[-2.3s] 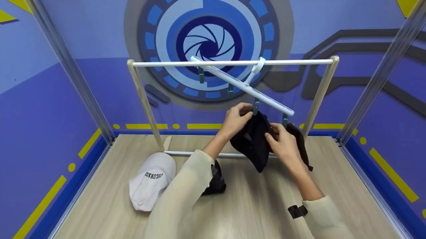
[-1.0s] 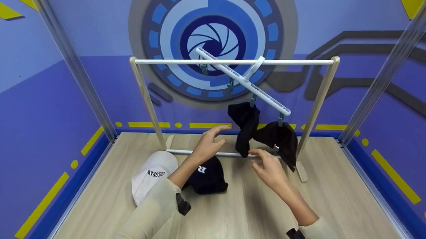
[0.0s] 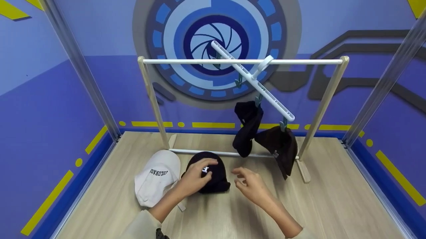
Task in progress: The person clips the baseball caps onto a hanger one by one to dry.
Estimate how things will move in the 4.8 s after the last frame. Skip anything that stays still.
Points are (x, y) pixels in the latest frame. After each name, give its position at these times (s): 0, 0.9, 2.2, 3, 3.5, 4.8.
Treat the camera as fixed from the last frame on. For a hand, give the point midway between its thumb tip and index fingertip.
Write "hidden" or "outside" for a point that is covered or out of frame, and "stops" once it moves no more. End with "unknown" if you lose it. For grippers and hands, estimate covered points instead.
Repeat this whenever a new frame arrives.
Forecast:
left hand: (217, 169) (208, 183) (201, 183) (205, 179) (202, 179) (202, 171)
right hand: (236, 178) (226, 184) (216, 183) (209, 185) (213, 180) (213, 175)

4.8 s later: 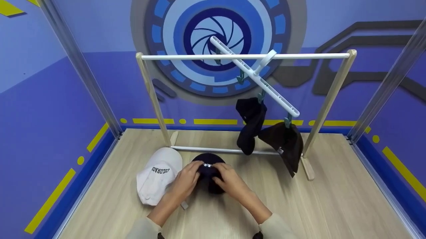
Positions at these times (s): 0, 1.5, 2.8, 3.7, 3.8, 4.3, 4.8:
navy baseball cap with white letter R: (208, 173) (209, 171) (211, 171) (217, 170) (217, 170) (220, 169) (222, 166)
left hand: (204, 169) (206, 172) (209, 171) (215, 166) (215, 165) (217, 162) (218, 159)
right hand: (215, 173) (219, 171) (220, 170) (224, 164) (224, 164) (226, 161) (228, 158)

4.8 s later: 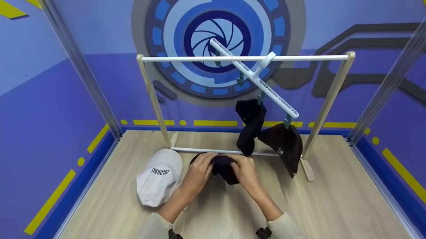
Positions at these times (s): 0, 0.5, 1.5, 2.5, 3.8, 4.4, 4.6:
navy baseball cap with white letter R: (222, 167) (224, 166) (225, 162) (227, 156) (229, 156) stops
left hand: (218, 160) (220, 157) (223, 150) (227, 141) (228, 134) stops
right hand: (228, 159) (230, 157) (232, 151) (235, 145) (233, 144) stops

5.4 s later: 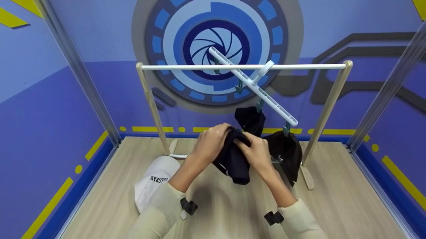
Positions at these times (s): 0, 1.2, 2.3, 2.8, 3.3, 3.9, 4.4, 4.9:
navy baseball cap with white letter R: (232, 155) (234, 143) (232, 135) (235, 138) (237, 138) (236, 141) (239, 143) (240, 141)
light blue clip hanger: (253, 86) (253, 86) (253, 86) (253, 86) (253, 86) (253, 92) (253, 95) (256, 96)
left hand: (233, 131) (240, 116) (244, 101) (237, 86) (240, 84) (244, 94) (242, 98) (244, 101)
right hand: (237, 142) (246, 129) (249, 121) (253, 127) (252, 127) (250, 129) (254, 133) (256, 129)

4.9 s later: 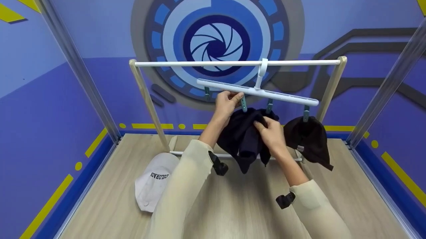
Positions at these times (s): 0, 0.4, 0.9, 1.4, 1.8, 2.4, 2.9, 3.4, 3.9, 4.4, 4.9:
navy baseball cap with white letter R: (241, 138) (243, 134) (245, 135) (246, 133) (247, 133) (244, 131) (241, 129) stops
light blue clip hanger: (257, 92) (259, 93) (263, 91) (262, 92) (260, 93) (251, 92) (245, 91) stops
left hand: (245, 97) (247, 98) (251, 99) (251, 101) (249, 101) (244, 102) (237, 110) (225, 126) (218, 142) (214, 155) (205, 168)
right hand: (257, 126) (256, 123) (257, 123) (257, 122) (258, 124) (261, 127) (265, 132) (262, 141) (257, 149) (244, 160) (229, 172)

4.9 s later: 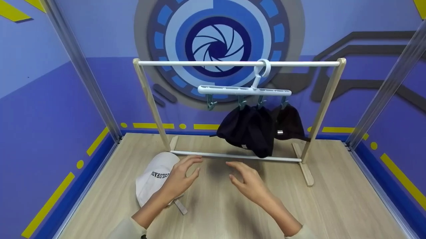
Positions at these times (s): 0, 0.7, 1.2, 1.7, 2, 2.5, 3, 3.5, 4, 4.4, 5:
left hand: (205, 167) (203, 182) (194, 192) (186, 195) (181, 196) (173, 203) (163, 205) (152, 198) (150, 197) (150, 197) (153, 195)
right hand: (229, 171) (219, 179) (209, 186) (202, 192) (198, 197) (188, 199) (181, 200) (171, 206) (163, 205) (164, 204) (166, 199)

